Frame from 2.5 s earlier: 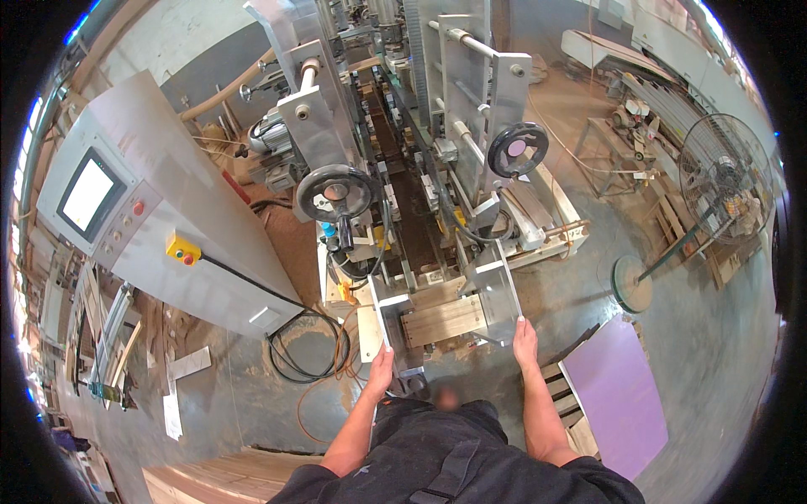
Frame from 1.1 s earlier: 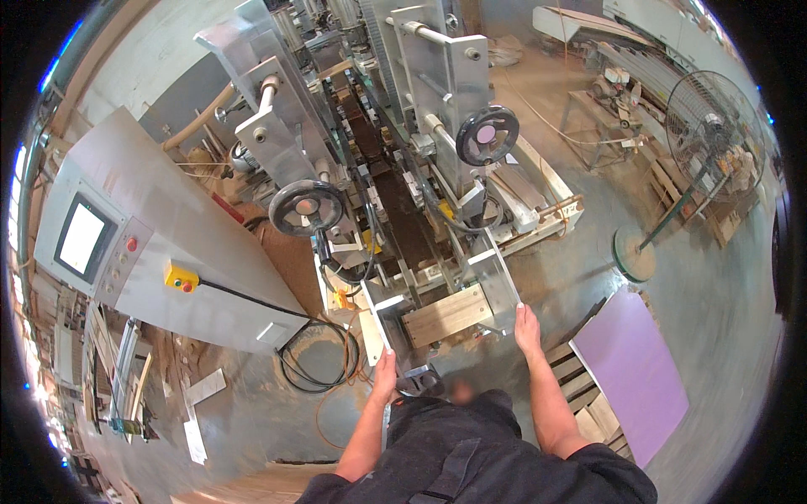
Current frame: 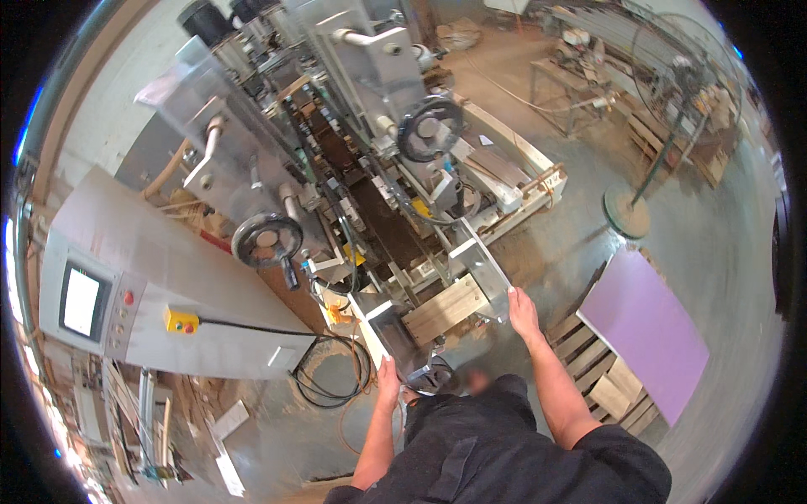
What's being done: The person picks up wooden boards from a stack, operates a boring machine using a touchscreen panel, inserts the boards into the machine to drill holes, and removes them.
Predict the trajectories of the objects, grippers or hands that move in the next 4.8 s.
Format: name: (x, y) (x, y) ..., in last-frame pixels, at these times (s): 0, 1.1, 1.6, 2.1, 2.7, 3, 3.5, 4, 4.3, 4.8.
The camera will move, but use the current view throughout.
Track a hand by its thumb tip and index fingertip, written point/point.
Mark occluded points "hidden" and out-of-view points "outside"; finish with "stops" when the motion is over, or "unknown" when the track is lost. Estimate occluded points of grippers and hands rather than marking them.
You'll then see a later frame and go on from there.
right hand: (513, 290)/(512, 293) (511, 293)/(511, 294) (512, 293)/(512, 293) (513, 293)/(512, 293) (514, 292)/(513, 293) (514, 291)/(513, 294) (514, 292)/(514, 293) (513, 290)/(510, 292) (527, 328)/(514, 336) (466, 311)/(463, 316)

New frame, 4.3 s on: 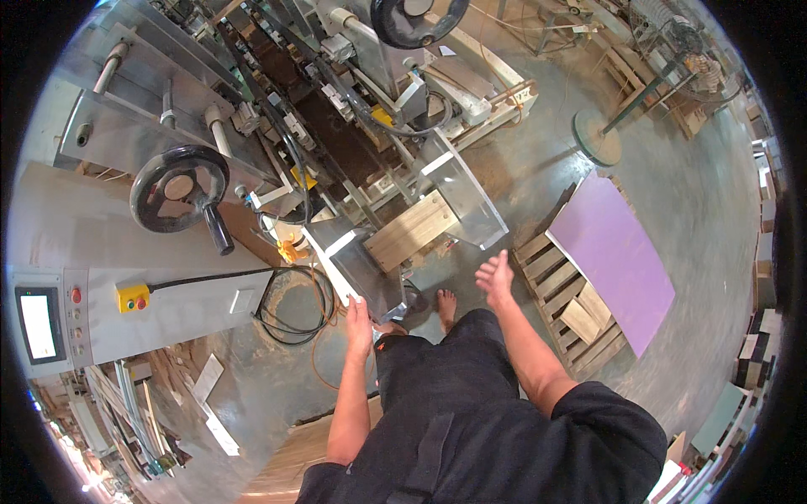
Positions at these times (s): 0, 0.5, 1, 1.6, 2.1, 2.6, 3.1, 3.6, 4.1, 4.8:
bunch of drilled wooden boards: (411, 231) (413, 232) (415, 233) (415, 242) (443, 253) (442, 235) (446, 247) (449, 244) (462, 257) (457, 258)
left hand: (359, 298)/(355, 291) (364, 307)/(358, 295) (368, 308)/(363, 293) (356, 299)/(350, 288) (430, 279)/(433, 265) (398, 249)/(409, 247) (367, 247)/(391, 246) (360, 248)/(387, 245) (465, 288)/(457, 269) (446, 281)/(440, 262)
right hand: (504, 251)/(488, 259) (431, 230)/(428, 235) (434, 227)/(427, 237) (451, 225)/(424, 232) (473, 220)/(433, 226) (485, 205)/(468, 198) (524, 206)/(498, 199) (531, 212)/(506, 200) (496, 224)/(463, 217) (498, 228)/(465, 216)

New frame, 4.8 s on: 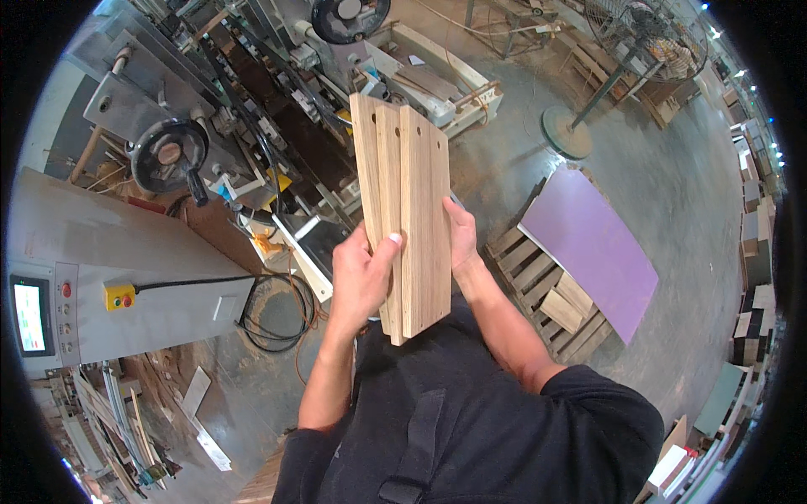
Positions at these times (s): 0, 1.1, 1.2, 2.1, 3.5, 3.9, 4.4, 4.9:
bunch of drilled wooden boards: (403, 217) (384, 222) (375, 225) (340, 239) (290, 391) outside outside outside
left hand: (394, 235)/(391, 224) (357, 228)/(362, 221) (341, 226)/(367, 220) (355, 237)/(371, 237) (361, 503)/(329, 490) outside outside outside
right hand: (448, 198)/(418, 191) (394, 215)/(401, 176) (377, 233)/(382, 170) (371, 258)/(363, 197) (274, 384)/(274, 380) outside outside outside

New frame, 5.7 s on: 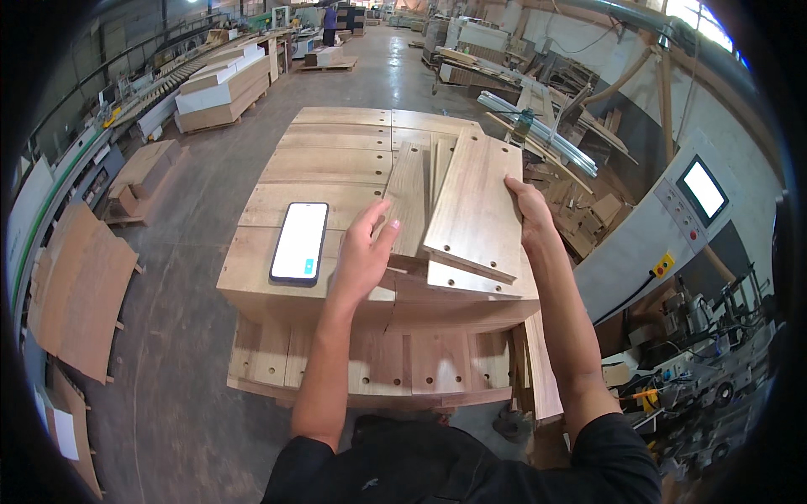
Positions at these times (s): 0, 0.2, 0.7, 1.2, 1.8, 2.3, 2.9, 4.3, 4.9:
bunch of drilled wooden boards: (474, 208) (457, 205) (448, 203) (461, 208) (469, 207) (468, 204) (471, 197) (470, 185) (465, 182)
left hand: (396, 222)/(388, 204) (394, 223)/(391, 208) (417, 228)/(400, 209) (453, 283)/(410, 213) (427, 279)/(400, 216) (410, 263)/(398, 220) (406, 260)/(401, 224) (401, 262)/(397, 227) (393, 272)/(391, 227)
right hand: (507, 176)/(493, 180) (489, 173)/(477, 178) (494, 175)/(468, 184) (491, 203)/(479, 203) (513, 206)/(498, 208) (518, 201)/(502, 203) (521, 196)/(504, 198) (513, 183)/(498, 185) (502, 185)/(488, 189)

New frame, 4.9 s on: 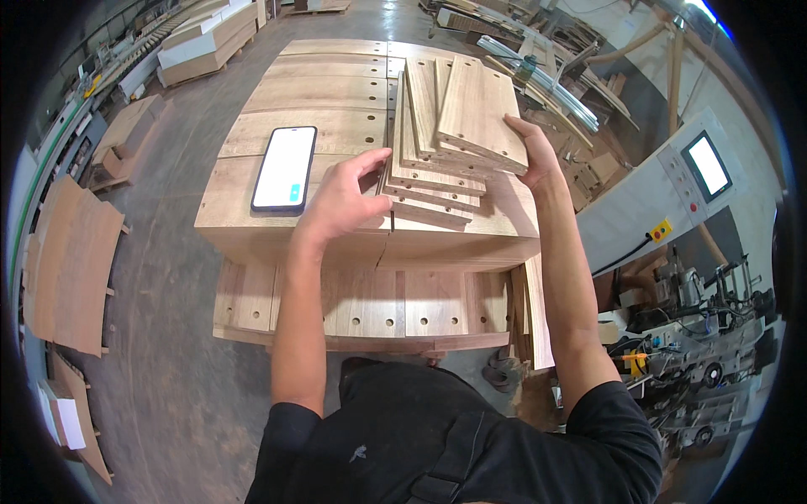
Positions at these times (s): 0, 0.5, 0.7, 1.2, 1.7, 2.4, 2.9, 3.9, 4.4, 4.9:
bunch of drilled wooden boards: (467, 111) (446, 108) (447, 103) (442, 119) (451, 112) stops
bunch of plain wooden boards: (536, 315) (536, 315) (536, 315) (536, 315) (536, 315) (547, 294) (582, 299) (607, 344) (606, 350) (602, 358)
left hand: (387, 199)/(386, 151) (397, 127)/(387, 121) (408, 86)/(413, 99) (378, 112)/(391, 102) (447, 310)/(456, 277) (547, 304)/(530, 280) (574, 317)/(564, 288) (619, 340)/(615, 337) (625, 352)/(616, 340) (611, 346)/(593, 330)
right hand: (508, 116)/(492, 120) (483, 106)/(465, 114) (497, 102)/(479, 118) (491, 106)/(466, 119) (597, 256)/(598, 244) (561, 280)/(542, 277) (599, 307)/(590, 290) (618, 358)/(603, 330) (618, 368)/(605, 338) (613, 375)/(601, 352)

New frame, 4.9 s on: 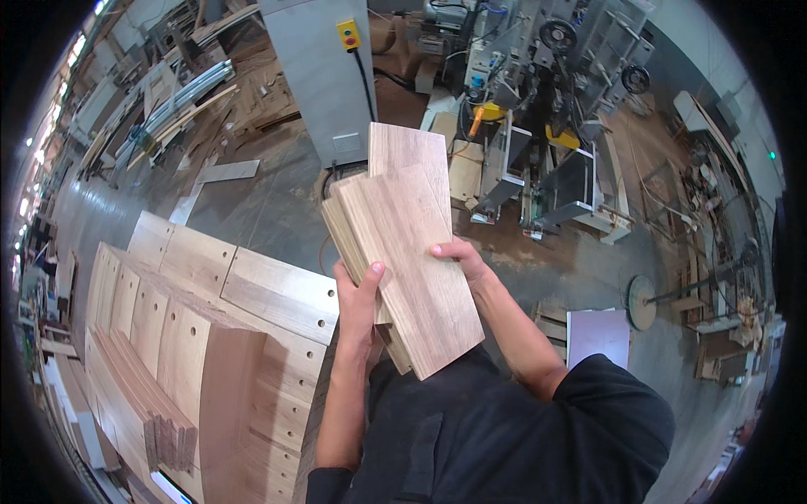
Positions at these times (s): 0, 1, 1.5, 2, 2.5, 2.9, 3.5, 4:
bunch of plain wooden boards: (406, 252) (554, 309) (618, 241) (596, 225) (520, 142) (429, 134) (425, 131) (446, 128)
left hand: (379, 261)/(363, 251) (489, 328)/(493, 296) (519, 231)/(543, 240) (541, 224)/(534, 223) (504, 158)/(498, 153) (419, 137)/(422, 148) (422, 127)/(418, 137) (443, 122)/(436, 133)
right hand: (436, 250)/(407, 233) (580, 323)/(571, 296) (614, 276)/(628, 253) (621, 242)/(612, 229) (532, 145)/(540, 141) (466, 128)/(485, 114) (497, 156)/(526, 134) (496, 158)/(525, 133)

